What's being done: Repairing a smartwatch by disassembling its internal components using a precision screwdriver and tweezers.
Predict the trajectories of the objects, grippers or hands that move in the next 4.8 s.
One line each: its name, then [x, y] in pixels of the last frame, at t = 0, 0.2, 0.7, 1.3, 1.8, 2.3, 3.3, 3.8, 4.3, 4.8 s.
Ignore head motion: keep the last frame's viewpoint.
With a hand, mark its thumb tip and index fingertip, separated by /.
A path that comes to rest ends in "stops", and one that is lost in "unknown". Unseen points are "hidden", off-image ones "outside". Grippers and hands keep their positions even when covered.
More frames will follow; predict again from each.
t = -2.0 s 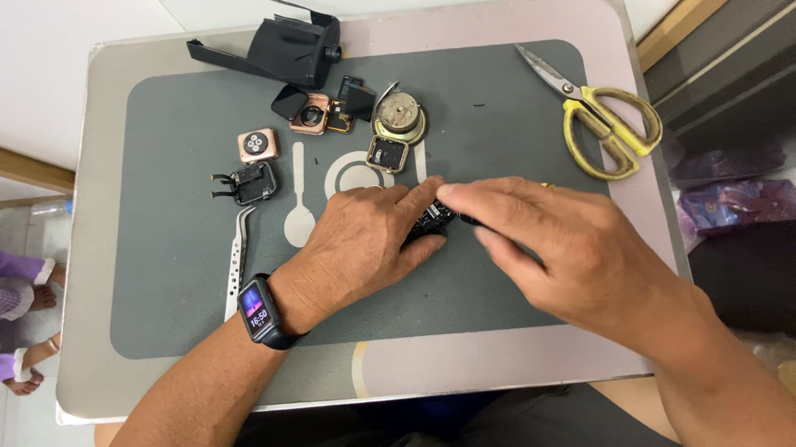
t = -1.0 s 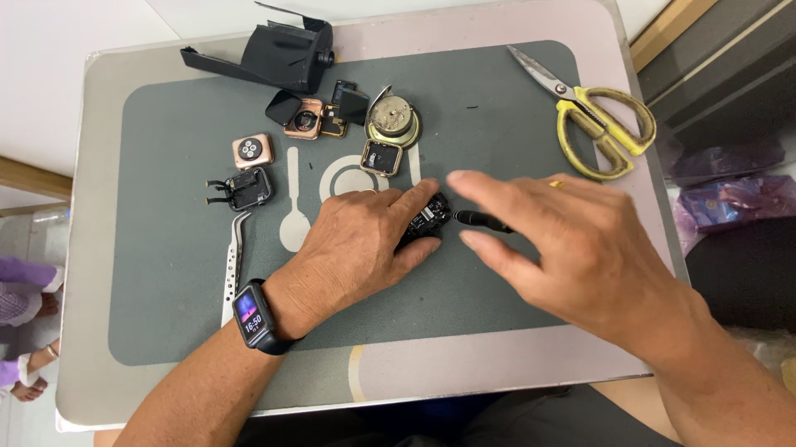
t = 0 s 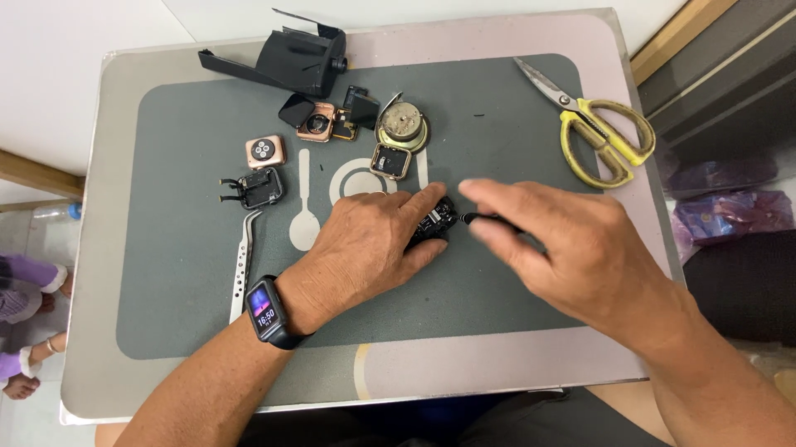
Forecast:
right hand: [475, 228]/[468, 188] [495, 226]/[459, 178] [496, 220]/[472, 180] [481, 218]/[481, 180] [468, 221]/[460, 178] [498, 220]/[464, 176] [486, 218]/[465, 164] [488, 214]/[473, 172] [486, 217]/[468, 176] [489, 225]/[450, 174]

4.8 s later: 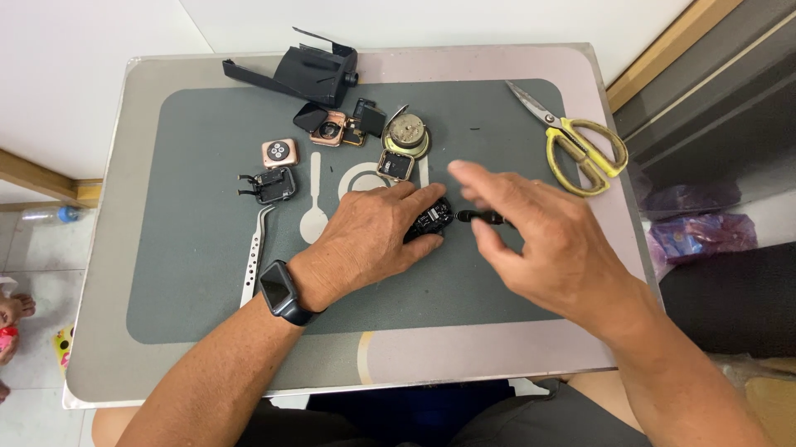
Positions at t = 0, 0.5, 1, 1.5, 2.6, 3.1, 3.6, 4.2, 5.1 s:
black precision screwdriver: [489, 217] [491, 214] [495, 218] [490, 217] [512, 205] [507, 207] [521, 151] [502, 164] [543, 159]
left hand: [435, 241]/[439, 190] [435, 241]/[438, 188] [433, 238]/[438, 187] [433, 238]/[437, 187] [444, 242]/[436, 185] [437, 201]/[436, 192] [397, 123]/[403, 119] [404, 114]/[405, 109] [431, 243]/[426, 199]
right hand: [487, 218]/[457, 169] [486, 216]/[472, 163] [475, 213]/[478, 176] [465, 228]/[474, 164] [501, 197]/[503, 164] [494, 204]/[499, 165] [526, 155]/[525, 132] [509, 175]/[500, 153] [526, 159]/[535, 104]

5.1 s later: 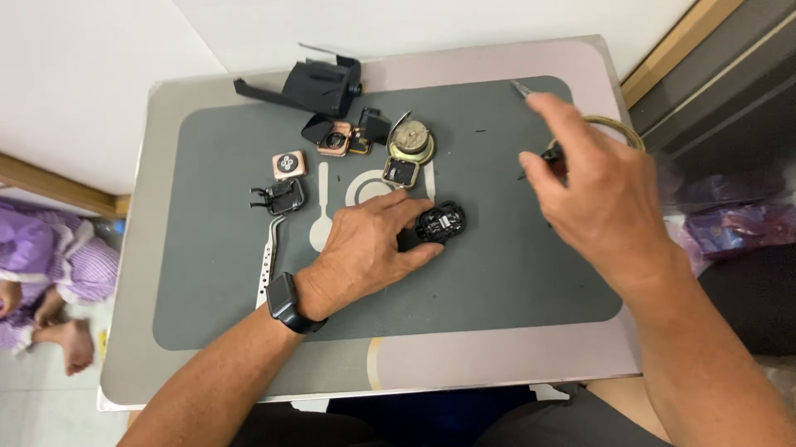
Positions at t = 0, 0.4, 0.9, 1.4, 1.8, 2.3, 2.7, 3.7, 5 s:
black precision screwdriver: [547, 158] [500, 213] [488, 221] [485, 224] [442, 211] [456, 213] [466, 214] hidden [476, 311]
black smartwatch body with exposed circuit board: [438, 223] [445, 228] [443, 226] [443, 225] [436, 228] [431, 227] [431, 232] [428, 262] [432, 256]
left hand: [437, 247]/[431, 203] [444, 253]/[436, 206] [449, 248]/[442, 199] [448, 247]/[440, 200] [444, 244]/[435, 203] [443, 235]/[437, 195] [434, 251]/[430, 213] [438, 285]/[432, 240] [431, 280]/[428, 237]
right hand: [530, 158]/[535, 102] [485, 201]/[495, 167] [471, 209]/[477, 185] [469, 214]/[465, 195] [450, 206]/[436, 199] [452, 208]/[420, 192] [449, 215]/[445, 194] [459, 292]/[450, 266] [461, 309]/[463, 309]

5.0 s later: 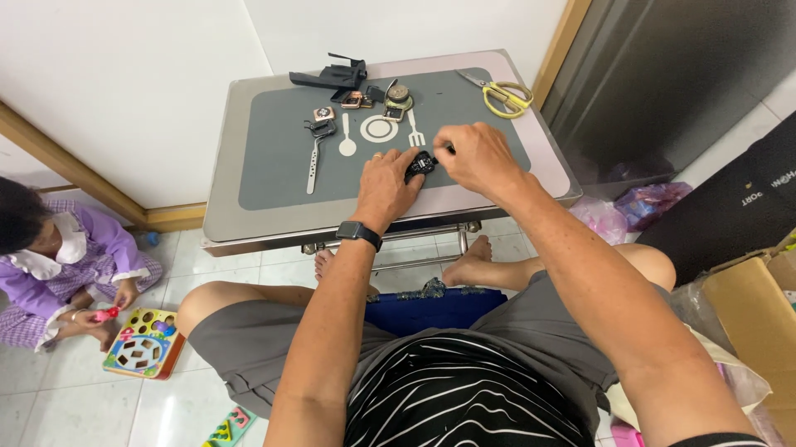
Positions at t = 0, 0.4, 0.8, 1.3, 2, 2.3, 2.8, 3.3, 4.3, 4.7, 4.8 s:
right hand: [438, 148]/[439, 154] [443, 158]/[434, 151] [448, 155]/[435, 146] [440, 147]/[444, 157] [440, 143]/[431, 138] [437, 144]/[425, 135] [440, 153]/[419, 127] [438, 147]/[429, 142] [438, 148]/[426, 136] [437, 145]/[429, 138] [436, 141]/[435, 150]

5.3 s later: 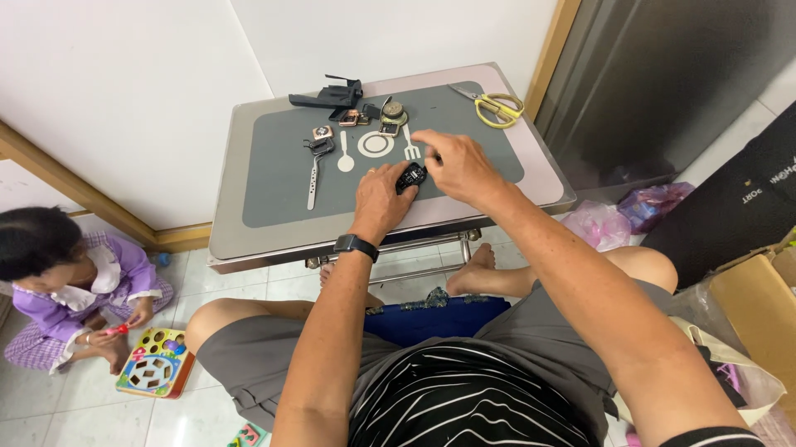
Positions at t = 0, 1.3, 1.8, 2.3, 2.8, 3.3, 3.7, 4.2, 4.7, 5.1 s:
black precision screwdriver: [435, 159] [432, 164] [432, 163] [435, 162] [435, 162] [432, 165] [435, 165] [437, 163] [439, 169] [442, 173]
right hand: [432, 157]/[410, 138] [429, 160]/[422, 155] [434, 166]/[423, 156] [430, 163]/[429, 168] [429, 158]/[425, 161] [431, 167]/[417, 152] [436, 165]/[427, 157] [432, 162]/[432, 167] [436, 164]/[431, 158] [438, 173]/[441, 156]

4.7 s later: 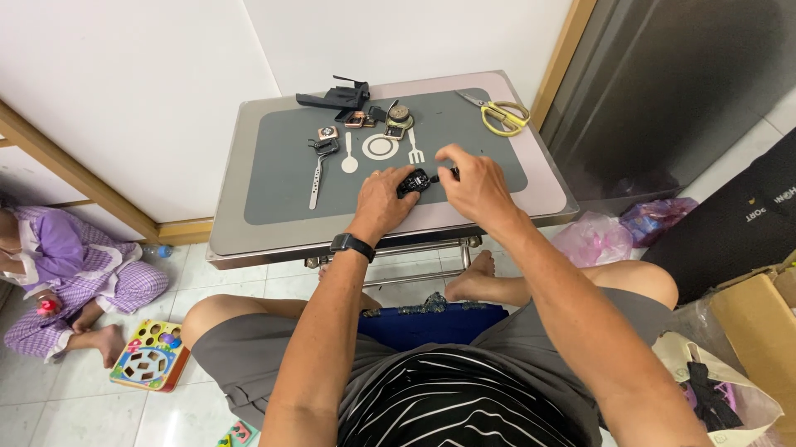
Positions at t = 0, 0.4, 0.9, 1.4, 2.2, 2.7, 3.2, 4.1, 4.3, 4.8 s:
right hand: [442, 170]/[436, 164] [443, 179]/[446, 162] [442, 176]/[442, 167] [439, 174]/[424, 148] [430, 168]/[426, 155] [436, 160]/[443, 174] [439, 170]/[420, 150] [434, 163]/[424, 162] [434, 172]/[413, 155] [436, 172]/[420, 153]

